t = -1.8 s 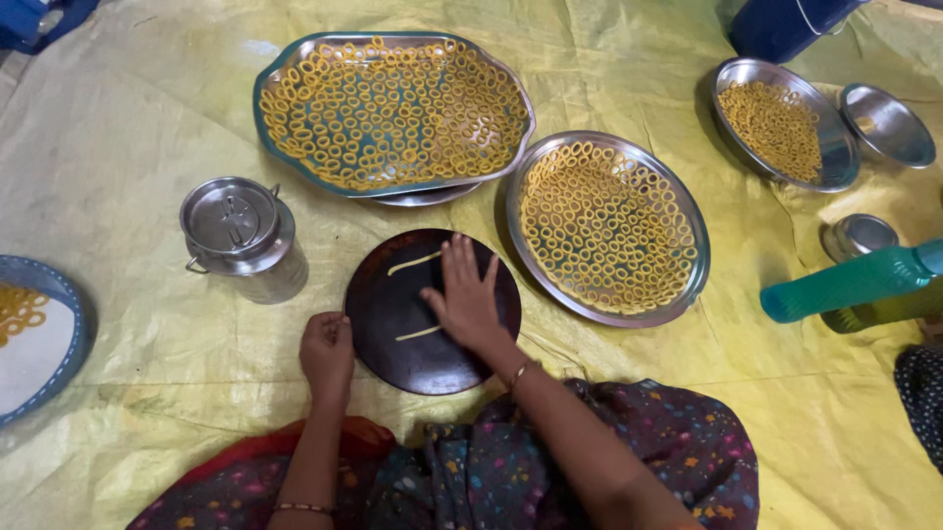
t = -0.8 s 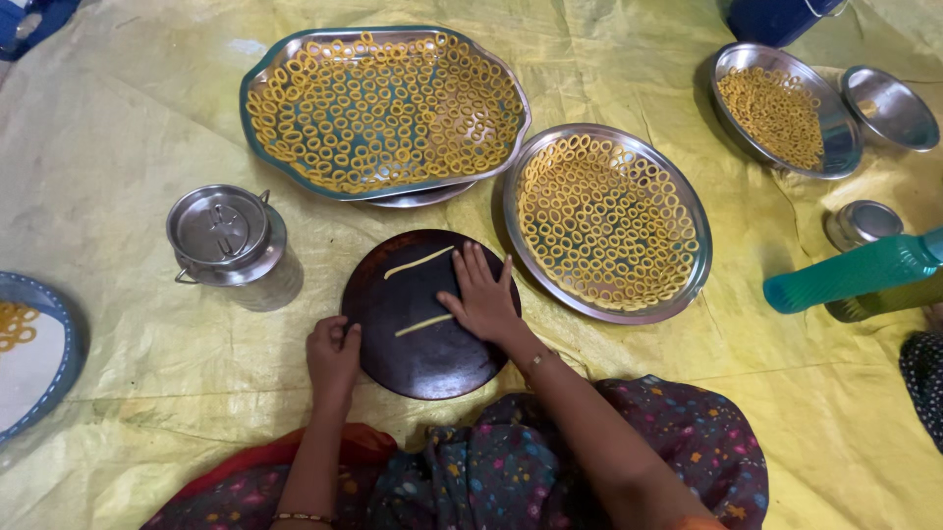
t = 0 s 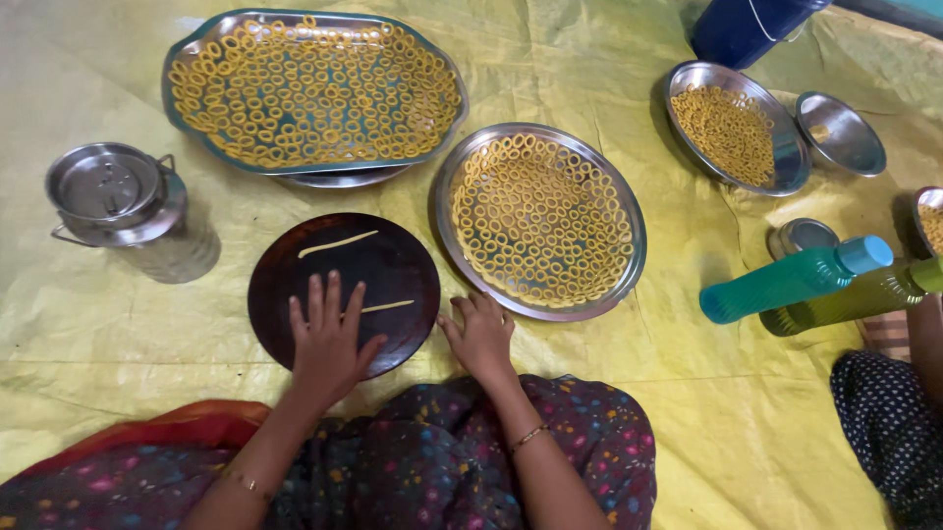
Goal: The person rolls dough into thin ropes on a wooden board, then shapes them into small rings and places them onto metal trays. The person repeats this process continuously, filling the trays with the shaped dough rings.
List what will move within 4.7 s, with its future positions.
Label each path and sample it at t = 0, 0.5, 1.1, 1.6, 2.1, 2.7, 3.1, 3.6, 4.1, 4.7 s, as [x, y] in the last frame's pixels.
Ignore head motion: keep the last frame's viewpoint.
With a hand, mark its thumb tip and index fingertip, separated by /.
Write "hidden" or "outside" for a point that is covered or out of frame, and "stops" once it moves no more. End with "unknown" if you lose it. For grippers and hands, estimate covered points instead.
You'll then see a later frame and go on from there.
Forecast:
thin yellow dough rope: [368, 309] [363, 302] [362, 298] [370, 323] [354, 315] [381, 295] [377, 341] [380, 313] [374, 336] [368, 345]
left hand: [384, 336]/[359, 285] [413, 282]/[394, 234] [427, 255]/[407, 209] [459, 334]/[452, 287] [441, 303]/[429, 253] [408, 259]/[386, 213] [420, 350]/[400, 298] [382, 300]/[363, 247] [387, 335]/[364, 281] [370, 371]/[355, 312]
right hand: [441, 321]/[455, 300] [442, 319]/[452, 302] [459, 305]/[464, 291] [460, 307]/[466, 291] [463, 303]/[470, 290] [477, 288]/[469, 287] [464, 294]/[457, 291] [455, 299]/[449, 296] [435, 302]/[432, 289] [437, 305]/[432, 297]

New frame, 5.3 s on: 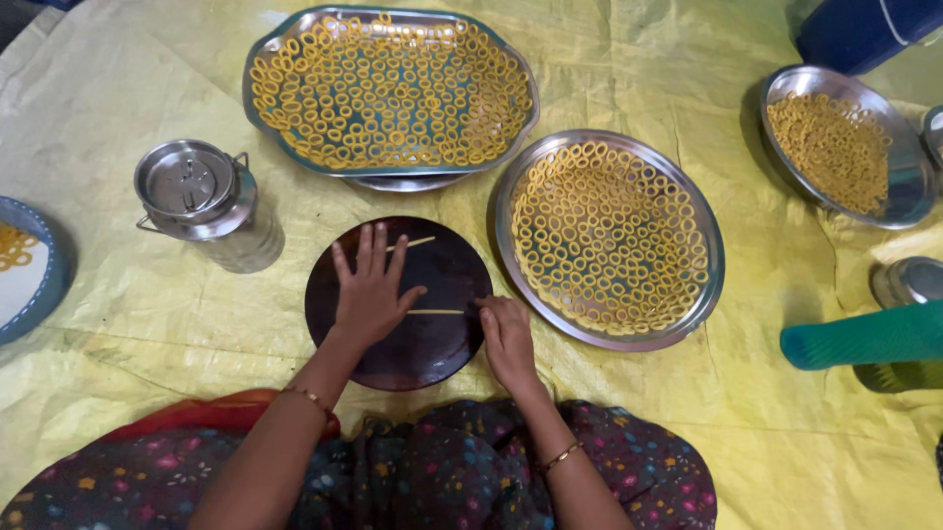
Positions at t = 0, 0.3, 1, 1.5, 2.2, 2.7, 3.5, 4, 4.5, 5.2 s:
thin yellow dough rope: [413, 311] [407, 327] [397, 312] [383, 311] [406, 325] [406, 322] [407, 318] [407, 318] [407, 318] [416, 325]
left hand: [424, 287]/[402, 235] [437, 331]/[425, 276] [449, 301]/[434, 249] [468, 302]/[453, 250] [490, 337]/[486, 286] [494, 349]/[492, 291] [362, 334]/[346, 308] [346, 328]/[312, 294] [360, 340]/[354, 316] [408, 329]/[404, 311]
right hand: [487, 312]/[481, 305] [485, 312]/[479, 304] [495, 305]/[487, 299] [496, 302]/[490, 294] [506, 299]/[498, 291] [508, 299]/[498, 291] [494, 308]/[494, 299] [498, 330]/[499, 323] [470, 326]/[474, 300] [460, 323]/[463, 320]

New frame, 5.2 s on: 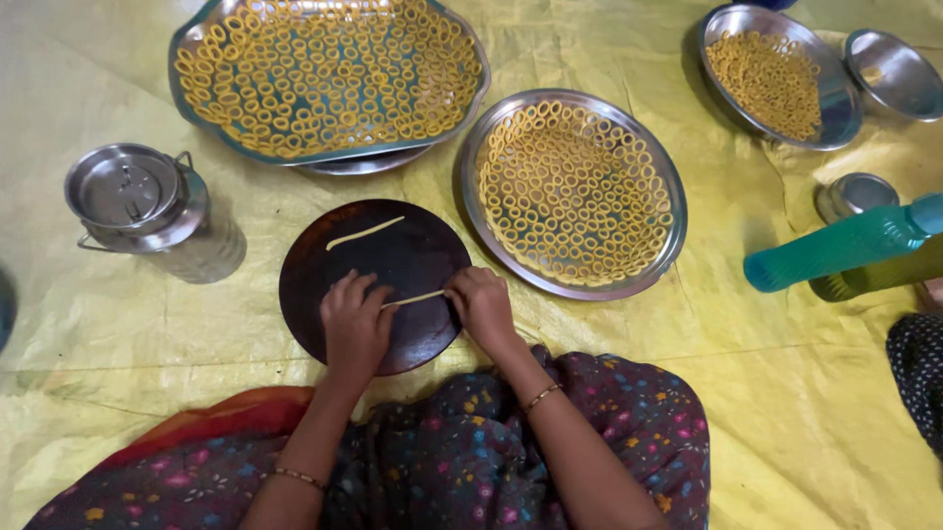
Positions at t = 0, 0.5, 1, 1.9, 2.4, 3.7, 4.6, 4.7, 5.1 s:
thin yellow dough rope: [402, 302] [409, 297] [417, 281] [422, 301] [420, 306] [407, 304] [389, 290] stops
small yellow dough ring: hidden hidden hidden hidden hidden [420, 309] [423, 349] [425, 351] [421, 340]
left hand: [394, 307]/[388, 289] [415, 302]/[405, 299] [407, 287]/[412, 288] [419, 300]/[425, 295] [417, 305]/[420, 304] [415, 307]/[412, 301] [415, 339]/[426, 345] [414, 340]/[424, 348] [410, 333]/[420, 332]
right hand: [447, 293]/[449, 289] [455, 284]/[456, 275] [442, 291]/[441, 278] [436, 290]/[448, 267] [423, 303]/[421, 292] [428, 305]/[422, 285] [429, 347]/[425, 328] [428, 351]/[425, 334] [426, 344]/[421, 322]

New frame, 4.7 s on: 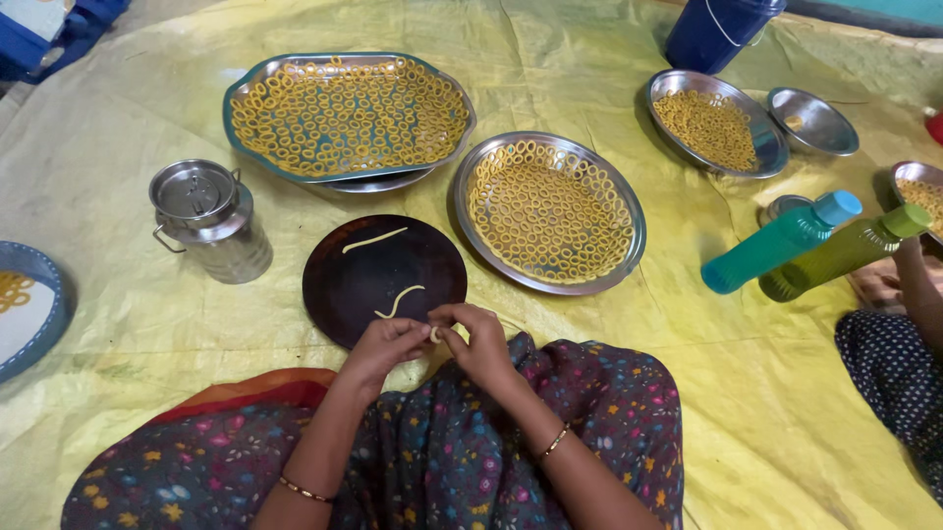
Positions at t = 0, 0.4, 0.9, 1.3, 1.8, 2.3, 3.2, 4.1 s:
small yellow dough ring: [435, 334] [432, 323] [402, 308] [389, 305] [392, 301] [392, 302] [396, 303] [372, 294]
left hand: [425, 328]/[434, 337] [422, 322]/[430, 324] [400, 318]/[402, 312] [390, 312]/[393, 304] [388, 306]/[395, 298] [387, 301]/[395, 303] [389, 308]/[396, 305] [375, 309]/[375, 295]
right hand: [438, 330]/[435, 315] [437, 319]/[433, 300] [439, 314]/[436, 302] [426, 327]/[423, 317] [425, 326]/[420, 322] [422, 328]/[418, 323] [512, 280]/[507, 271] [531, 294]/[533, 287]

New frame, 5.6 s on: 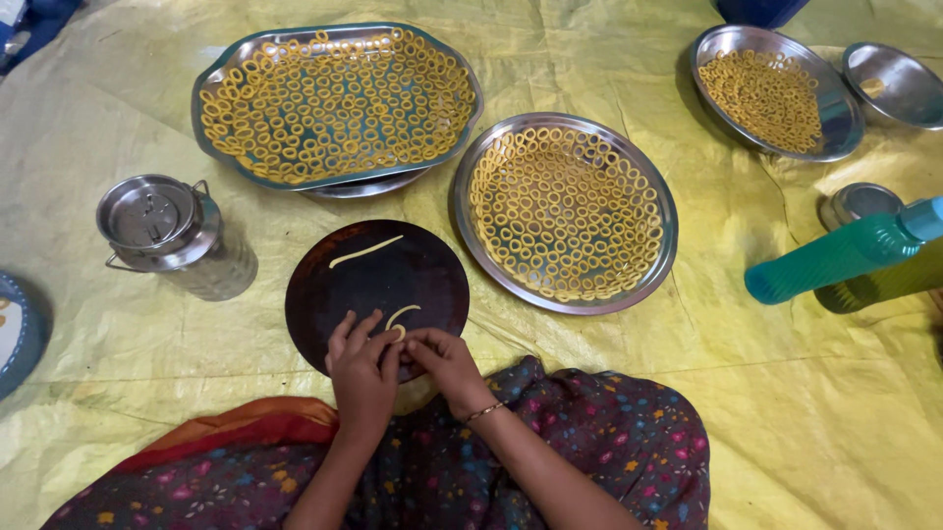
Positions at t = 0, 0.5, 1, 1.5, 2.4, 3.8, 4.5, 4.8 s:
small yellow dough ring: [398, 333] [410, 334] [407, 342] [412, 355] [410, 363] [503, 290] [517, 268] [518, 278]
left hand: [397, 344]/[397, 334] [411, 347]/[411, 334] [398, 344]/[400, 337] [395, 345]/[411, 354] [402, 360]/[414, 358] [506, 302]/[495, 295] [508, 279]/[513, 278] [508, 277]/[518, 276]
right hand: [411, 344]/[401, 342] [427, 331]/[413, 339] [415, 347]/[406, 344] [418, 353]/[411, 344] [418, 360]/[404, 329] [614, 258]/[611, 246] stops

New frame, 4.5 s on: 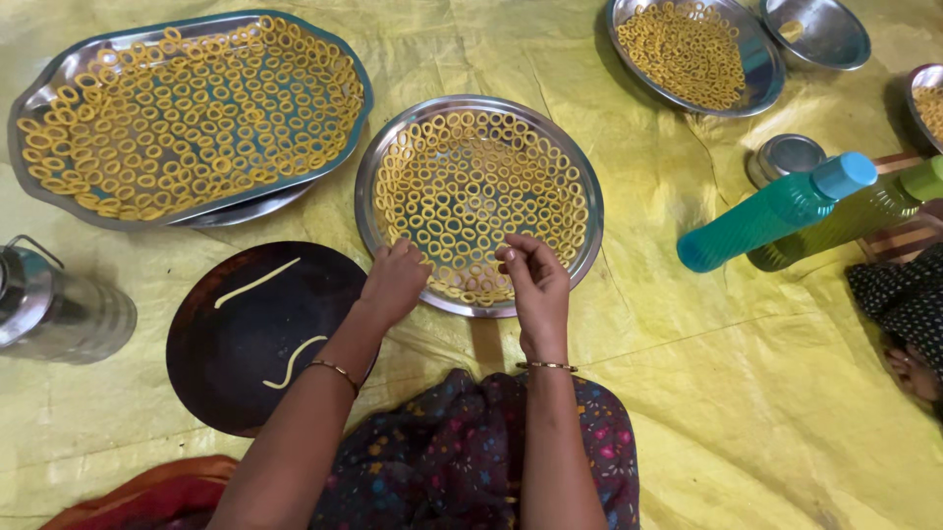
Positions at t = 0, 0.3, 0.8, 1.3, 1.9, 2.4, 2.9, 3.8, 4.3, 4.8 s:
thin yellow dough rope: [292, 362] [292, 362] [292, 362] [286, 366] [233, 391] [230, 363] [245, 357] [253, 354] [262, 349] [273, 345]
left hand: [416, 280]/[423, 277] [415, 278]/[427, 275] [207, 401]/[199, 384] [208, 399]/[197, 387] [202, 385]/[207, 372] [163, 372]/[214, 363] [202, 387]/[192, 377] [212, 397]/[194, 382] [212, 397]/[196, 383] [208, 391]/[195, 381]
right hand: [509, 252]/[507, 240] [509, 252]/[505, 240] [552, 243]/[563, 231] [321, 348]/[313, 331] [251, 377]/[248, 369] [280, 346]/[283, 333] [313, 352]/[301, 338] [302, 348]/[299, 328] [313, 339]/[315, 328] [278, 288]/[296, 243]

